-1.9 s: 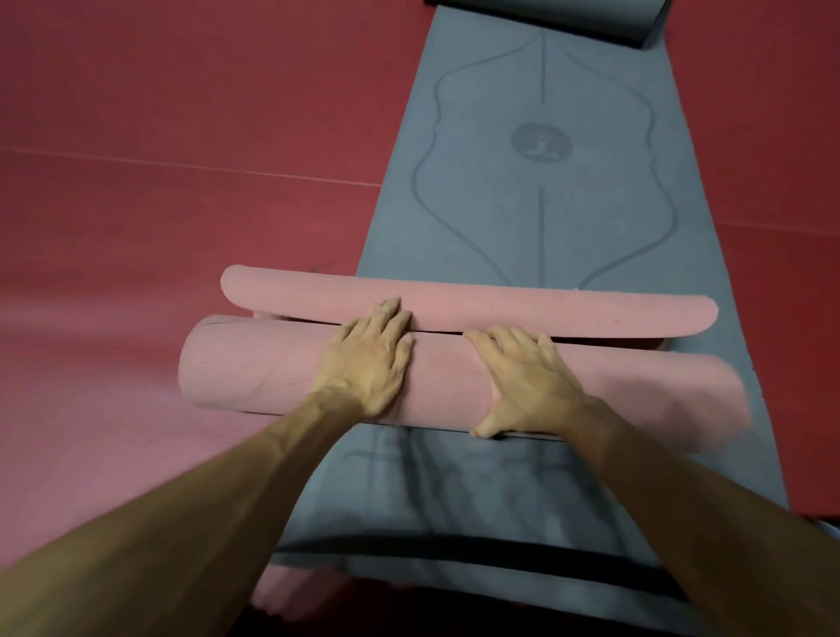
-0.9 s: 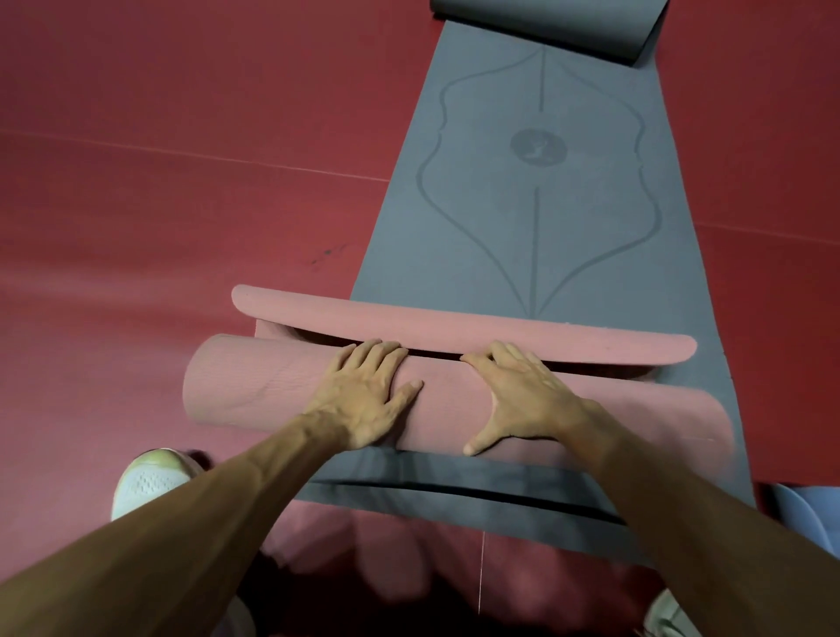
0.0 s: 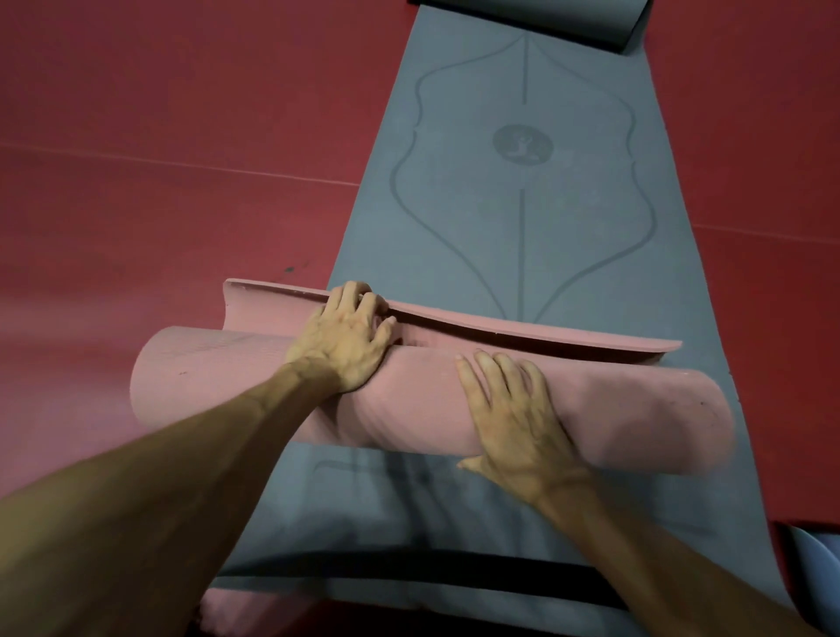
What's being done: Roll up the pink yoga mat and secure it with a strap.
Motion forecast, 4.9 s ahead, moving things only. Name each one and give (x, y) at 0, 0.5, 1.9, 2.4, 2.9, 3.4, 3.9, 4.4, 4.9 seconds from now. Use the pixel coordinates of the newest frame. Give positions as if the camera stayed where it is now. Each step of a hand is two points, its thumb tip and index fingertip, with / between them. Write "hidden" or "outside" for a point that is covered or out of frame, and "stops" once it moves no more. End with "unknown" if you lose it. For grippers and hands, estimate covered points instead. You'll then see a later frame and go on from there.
pink yoga mat: (430, 391) (438, 368) (456, 429) (456, 424) (444, 475) (462, 488) hidden hidden hidden
left hand: (392, 317)/(382, 309) (384, 322)/(375, 329) (414, 376)/(400, 334) (416, 358)/(397, 349) (430, 460)/(406, 382) (427, 557)/(443, 405) unknown
right hand: (466, 488)/(474, 369) (459, 422)/(454, 318) (515, 365)/(527, 348) (493, 361)/(508, 374) (461, 550)/(492, 408) (512, 591)/(515, 438) unknown

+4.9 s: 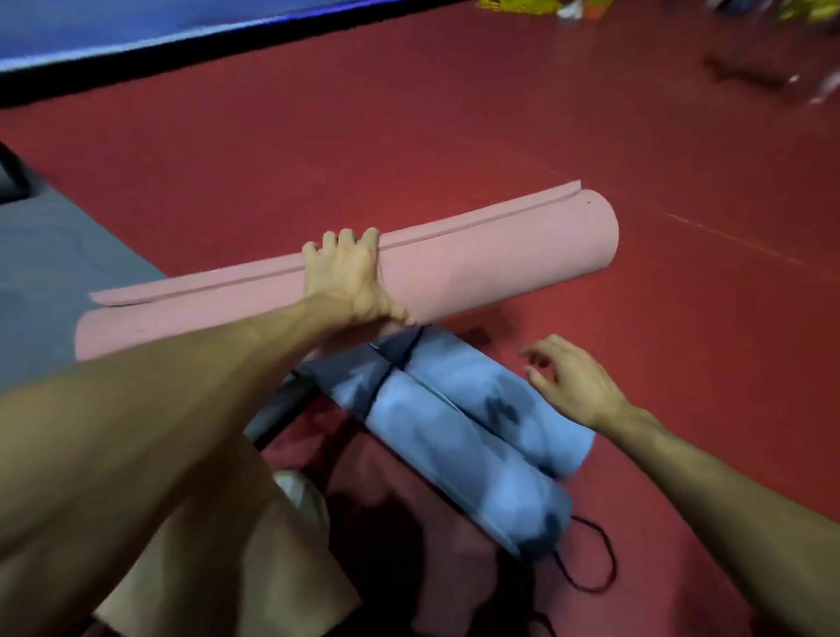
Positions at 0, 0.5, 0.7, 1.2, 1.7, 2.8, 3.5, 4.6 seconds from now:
pink yoga mat: (367, 278) (532, 401) (533, 428) (523, 410) (498, 339) outside outside outside
black loop strap: (587, 554) (587, 554) (582, 550) (595, 566) (614, 474) outside outside outside
left hand: (417, 323)/(373, 247) (562, 454)/(530, 369) (556, 481)/(534, 396) (550, 462)/(523, 377) (534, 391)/(492, 299) outside outside unknown
right hand: (530, 370)/(521, 358) (607, 526)/(600, 515) (572, 552)/(575, 552) (592, 546)/(602, 558) (632, 429)/(630, 440) outside outside outside

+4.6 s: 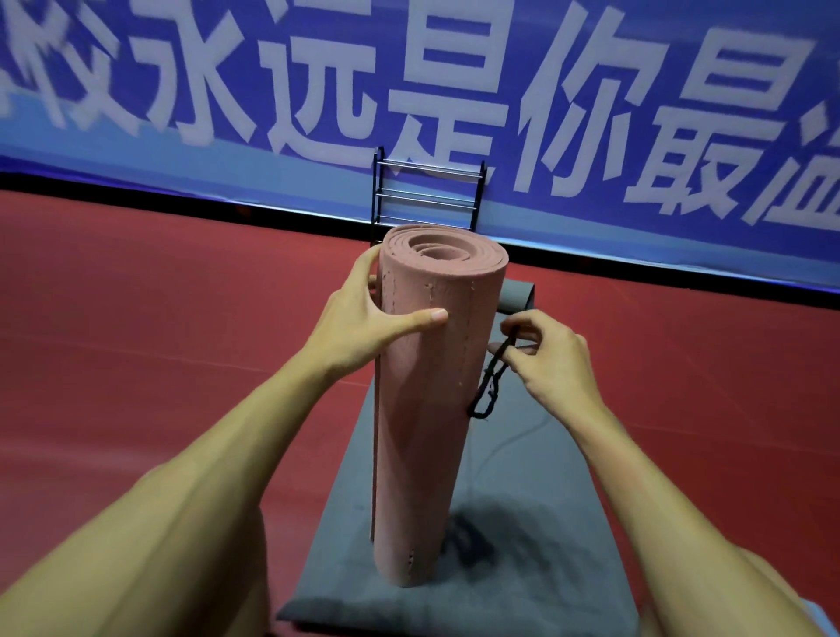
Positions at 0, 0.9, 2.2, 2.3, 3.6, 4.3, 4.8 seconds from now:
pink yoga mat: (427, 394) (406, 397) (411, 402) (420, 404) (439, 399) (451, 398) (439, 397)
black loop strap: (491, 377) (459, 304) (433, 351) (440, 349) (440, 376) (457, 408) (439, 426)
left hand: (443, 316)/(400, 239) (444, 317)/(410, 239) (370, 308)/(378, 283) (373, 307)/(378, 271) (420, 270)/(426, 270) (454, 408)/(426, 343) (441, 420)/(411, 344)
right hand: (494, 346)/(498, 326) (392, 290)/(446, 224) (505, 209)/(423, 258) (516, 218)/(438, 259) (460, 369)/(475, 318) (457, 390)/(487, 343) (442, 427)/(480, 351)

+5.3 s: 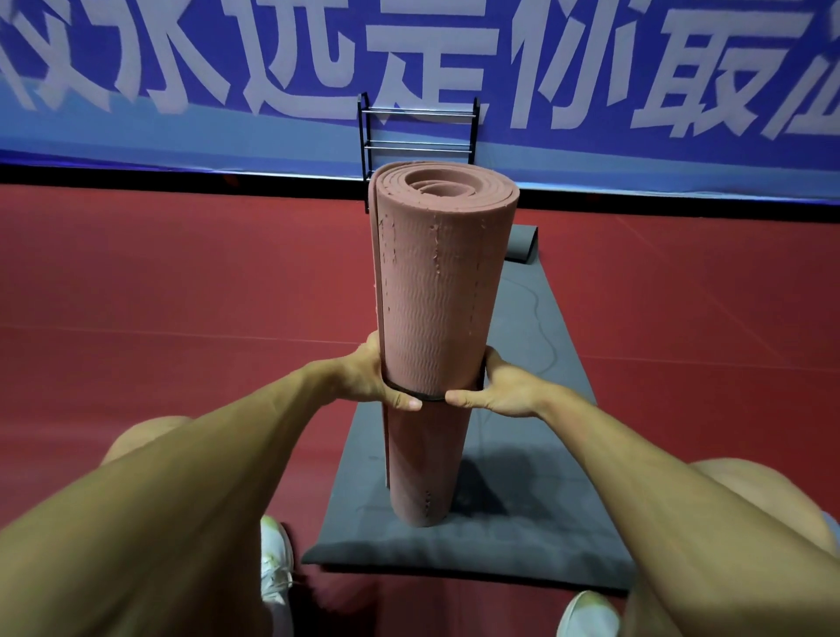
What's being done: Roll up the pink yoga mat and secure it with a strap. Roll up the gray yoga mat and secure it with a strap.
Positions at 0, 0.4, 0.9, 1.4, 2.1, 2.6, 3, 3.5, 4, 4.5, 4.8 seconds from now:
pink yoga mat: (436, 341) (436, 340) (457, 336) (449, 238) outside outside outside (768, 536) stops
black loop strap: (432, 397) (431, 408) (444, 402) (483, 269) outside outside outside outside hidden hidden hidden
gray yoga mat: (499, 440) (499, 440) (499, 440) (499, 440) (499, 440) (499, 440) (499, 440) (499, 440) (499, 440) (478, 430) (482, 445)
left hand: (420, 410)/(398, 328) (414, 414)/(402, 328) (456, 393)/(438, 332) (466, 227)/(438, 225) outside/(825, 433) outside outside/(839, 607) (675, 407)/(652, 405) (428, 432)/(439, 434) (462, 590)/(473, 569) (476, 592)/(474, 546)
right hand: (443, 393)/(469, 345) (441, 404)/(466, 337) (464, 408)/(471, 362) (501, 263)/(531, 220) outside outside outside (773, 457)/(776, 444) (503, 432)/(516, 446) (505, 562)/(502, 560) (502, 584)/(498, 555)

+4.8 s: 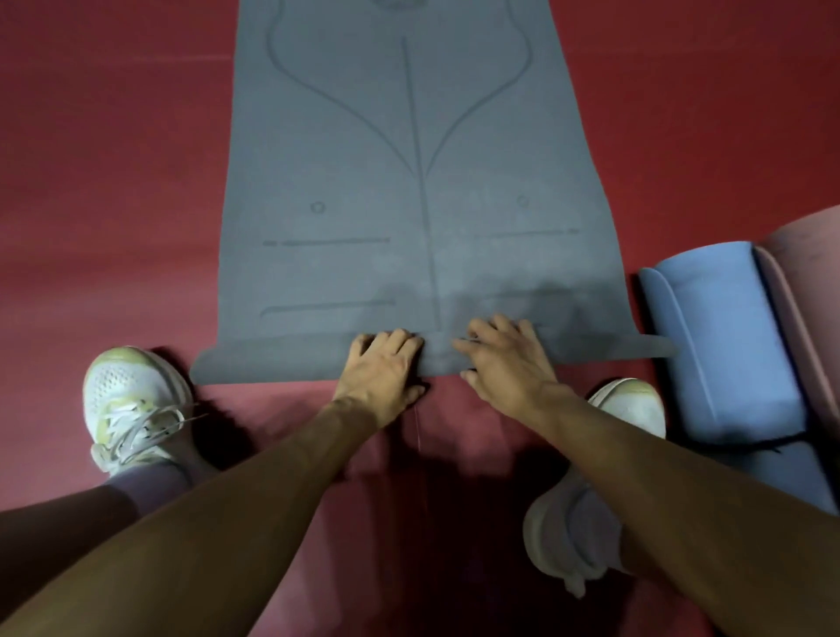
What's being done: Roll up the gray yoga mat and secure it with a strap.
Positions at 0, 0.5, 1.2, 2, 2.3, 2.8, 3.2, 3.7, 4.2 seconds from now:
gray yoga mat: (423, 204) (420, 218) (403, 222) (403, 218) (405, 215) (406, 204) (404, 203) stops
left hand: (427, 382)/(422, 333) (415, 381)/(419, 356) (382, 377)/(382, 367) (383, 369)/(374, 364) (387, 390)/(368, 374) (378, 348)/(390, 336) (378, 333)/(377, 327) (379, 334)/(382, 308) (374, 312)/(376, 303)
right hand: (458, 370)/(453, 338) (463, 388)/(453, 364) (423, 374)/(422, 361) (436, 404)/(417, 371) (436, 394)/(417, 369) (427, 375)/(426, 345) (430, 341)/(432, 330) (420, 319)/(419, 315) (428, 351)/(435, 317)

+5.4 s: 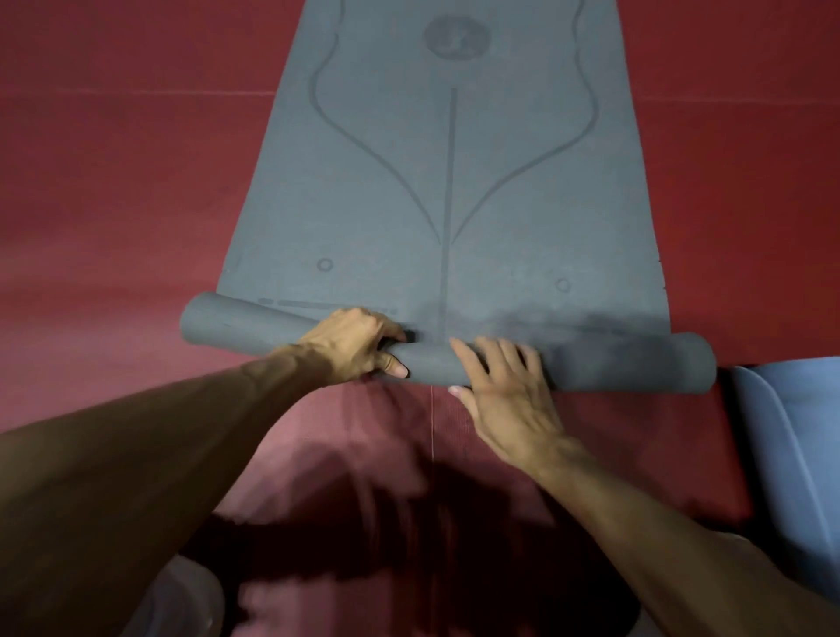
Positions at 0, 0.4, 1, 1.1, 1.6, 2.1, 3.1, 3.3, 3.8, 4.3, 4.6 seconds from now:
gray yoga mat: (449, 217) (446, 198) (448, 211) (449, 205) (453, 171) (453, 148) (453, 126) (451, 137) (440, 201) (439, 256) (437, 251)
left hand: (410, 371)/(404, 341) (413, 324)/(405, 318) (419, 311)/(399, 302) (417, 301)/(399, 291) (415, 265)/(393, 265) (416, 277)/(400, 262) (418, 219)/(401, 227) (419, 246)/(401, 252) (415, 395)/(398, 365) (410, 477)/(396, 414) (411, 436)/(396, 395)
right hand: (455, 388)/(458, 348) (458, 350)/(448, 328) (462, 313)/(467, 314) (467, 298)/(473, 306) (436, 304)/(468, 296) (445, 289)/(457, 257) (457, 286)/(477, 243) (450, 300)/(472, 259) (439, 430)/(461, 372) (431, 499)/(455, 421) (431, 480)/(456, 406)

